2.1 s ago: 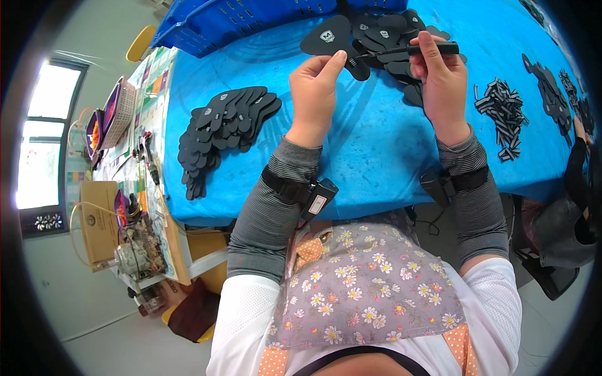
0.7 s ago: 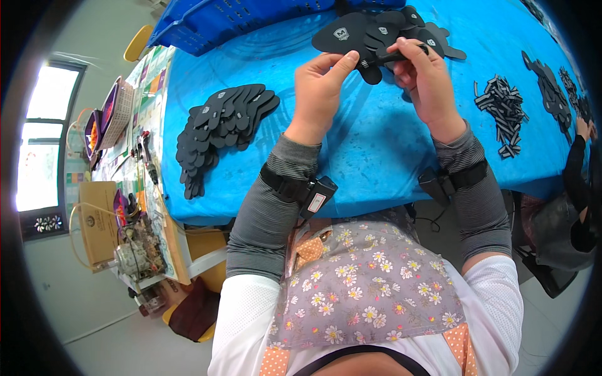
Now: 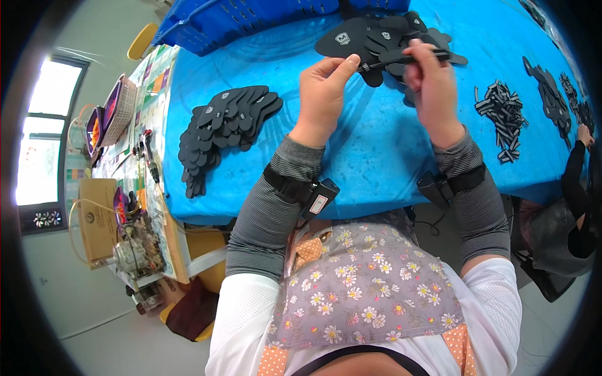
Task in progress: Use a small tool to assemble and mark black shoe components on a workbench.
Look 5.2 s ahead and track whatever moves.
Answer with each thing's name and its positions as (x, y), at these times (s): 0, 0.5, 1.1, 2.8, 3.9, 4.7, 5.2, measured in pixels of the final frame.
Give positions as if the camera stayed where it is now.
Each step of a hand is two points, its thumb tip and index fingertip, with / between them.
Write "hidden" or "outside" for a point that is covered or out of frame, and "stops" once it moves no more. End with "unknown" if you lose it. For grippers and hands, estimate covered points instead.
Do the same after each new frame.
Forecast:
black-handled hook tool: (419, 57) (410, 67) (393, 76) hidden (496, 119) (490, 98) (477, 111)
black shoe piece with logo: (348, 44) (355, 45) (350, 48) (211, 109) hidden hidden hidden
black shoe piece with logo: hidden hidden hidden hidden hidden (373, 104) (388, 112)
left hand: (357, 62)/(361, 64) (360, 61)/(362, 67) (340, 53)/(351, 60) (207, 116)/(202, 123) (433, 83)/(428, 74) (371, 82)/(381, 88) (390, 98)/(392, 80)
right hand: (415, 46)/(407, 55) (381, 67)/(378, 66) (366, 88)/(371, 90) outside (493, 123)/(494, 115) (483, 102)/(486, 97) (451, 110)/(450, 105)

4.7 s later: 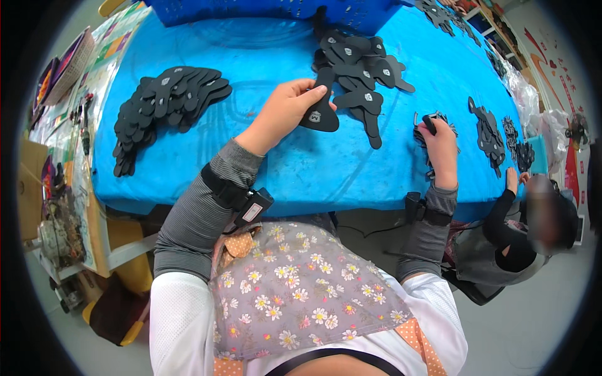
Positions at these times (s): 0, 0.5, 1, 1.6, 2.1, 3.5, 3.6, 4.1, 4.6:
black-handled hook tool: (429, 125) (416, 131) (381, 123) (396, 135) (394, 131) (408, 174) (393, 160) (367, 153) (368, 155)
black shoe piece with logo: (320, 109) (332, 119) (330, 141) (330, 145) (334, 143) (333, 129) (334, 131) (331, 132) (325, 133)
striped elastic strip: hidden (389, 130) (354, 125) (351, 132) hidden (341, 103) (341, 103) (339, 107) (333, 115)
left hand: (325, 88)/(331, 96) (338, 106)/(343, 91) (349, 126)/(349, 125) (351, 132)/(349, 133) (349, 130)/(355, 124) (340, 108)/(354, 106) (340, 109)/(354, 107) (338, 110)/(354, 110) (338, 104)/(350, 107)
right hand: (421, 127)/(424, 124) (392, 127)/(392, 123) (361, 118)/(359, 119) (379, 136)/(377, 134) (368, 131)/(369, 129) (416, 164)/(401, 153) (387, 146)/(386, 142) (357, 143)/(359, 134) (357, 144)/(358, 136)

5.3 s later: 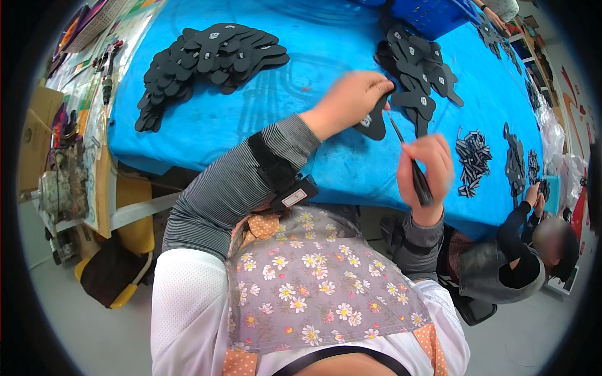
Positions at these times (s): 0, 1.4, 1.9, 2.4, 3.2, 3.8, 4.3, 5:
black-handled hook tool: (414, 169) (433, 148) (425, 150) (405, 139) (387, 134) (426, 106) (403, 72) (400, 74)
black shoe piece with logo: (373, 120) (404, 132) (392, 133) (371, 140) (355, 119) (377, 98) (371, 83) (370, 84)
striped elastic strip: hidden (402, 116) (391, 117) (363, 126) (348, 106) (354, 84) (355, 92) (353, 90)
left hand: (391, 88)/(390, 94) (409, 91)/(395, 112) (397, 84)/(389, 105) (363, 100)/(353, 119) (336, 87)/(337, 100) (344, 65)/(341, 82) (335, 80)/(339, 82) (337, 97)/(337, 95)
right hand: (409, 148)/(410, 146) (416, 126)/(420, 121) (411, 129)/(417, 127) (386, 125)/(390, 118) (372, 120)/(375, 115) (402, 84)/(413, 78) (381, 59)/(386, 53) (381, 60)/(388, 52)

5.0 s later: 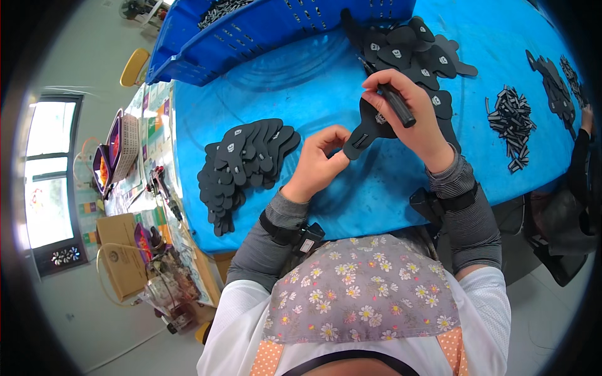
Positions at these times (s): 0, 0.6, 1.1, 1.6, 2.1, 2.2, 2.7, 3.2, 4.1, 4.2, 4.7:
black-handled hook tool: (392, 100) (384, 111) (377, 168) (367, 159) (371, 157) (372, 157) (367, 144) (375, 158) (367, 156) stops
black shoe piece with logo: (373, 124) (357, 125) (316, 102) (316, 102) (320, 103) (320, 103) (338, 109) (307, 98) (317, 102) (318, 102) (327, 106)
striped elastic strip: (360, 140) (339, 134) (323, 130) (321, 127) (323, 129) (323, 130) (321, 125) (318, 121) (322, 124) (324, 124) hidden
left hand: (353, 150)/(352, 147) (349, 132)/(351, 136) (308, 112)/(312, 111) (310, 112)/(313, 113) (312, 113)/(314, 113) (312, 113)/(314, 113) (330, 121)/(326, 119) (302, 107)/(304, 107) (313, 110)/(319, 116) (315, 111)/(319, 116) (320, 116)/(316, 113)
right hand: (368, 97)/(369, 86) (361, 110)/(361, 93) (361, 157)/(351, 153) (353, 152)/(346, 145) (354, 152)/(351, 145) (355, 152)/(353, 146) (354, 142)/(352, 135) (360, 148)/(354, 143) (350, 150)/(347, 144) (352, 148)/(351, 142) (346, 143)/(348, 139)

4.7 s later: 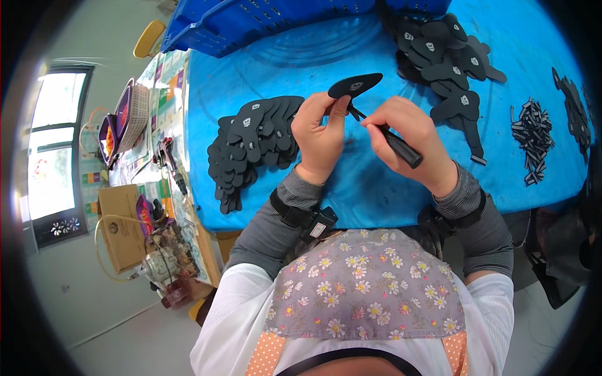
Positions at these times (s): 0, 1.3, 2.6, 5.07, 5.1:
black-handled hook tool: (395, 143) (412, 167) (406, 106) (398, 108) (399, 107)
black shoe piece with logo: (355, 88) (313, 71) (378, 94) (374, 118) (375, 119)
striped elastic strip: hidden (324, 93) (370, 104) (362, 110) (362, 109)
left hand: (346, 99)/(342, 95) (317, 82)/(322, 88) (344, 95)/(361, 99) (354, 101)/(358, 103) (357, 103)/(360, 104)
right hand: (373, 130)/(376, 125) (385, 148)/(390, 146) (382, 105)/(387, 103) (377, 111)/(382, 106) (378, 110)/(383, 104)

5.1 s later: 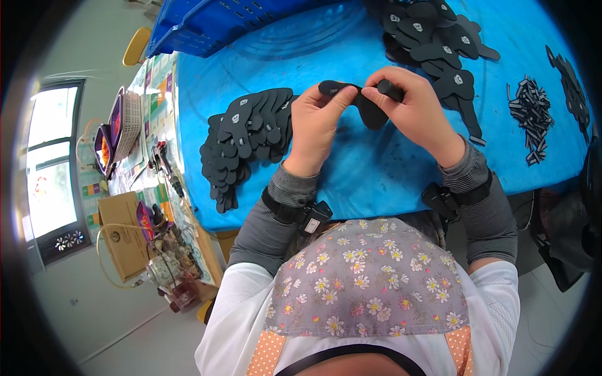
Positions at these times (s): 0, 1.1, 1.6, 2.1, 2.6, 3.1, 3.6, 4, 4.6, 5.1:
black-handled hook tool: (389, 90) (428, 58) (413, 62) (395, 76) (408, 67) (441, 64) (385, 90) (382, 90) (390, 90) (386, 95)
black shoe piece with logo: (365, 104) (339, 60) (334, 58) (327, 77) (335, 74) (325, 72) (322, 72) (320, 72) (308, 69) (218, 135)
striped elastic strip: (351, 96) (346, 82) (346, 85) (351, 96) (358, 98) (349, 93) (347, 92) (344, 91) hidden hidden
left hand: (346, 89)/(349, 90) (352, 96)/(338, 65) (352, 97)/(335, 65) (368, 106)/(352, 71) (370, 106)/(357, 76) (363, 101)/(351, 74) (336, 86)/(336, 68) (353, 95)/(341, 69) (331, 80)/(328, 64) (219, 142)/(211, 132)
right hand: (368, 94)/(372, 89) (439, 44)/(407, 51) (407, 50)/(387, 63) (373, 78)/(366, 87) (390, 64)/(384, 78) (420, 48)/(408, 43) (360, 100)/(368, 88) (373, 98)/(366, 88) (365, 96)/(370, 90) (361, 100)/(369, 95)

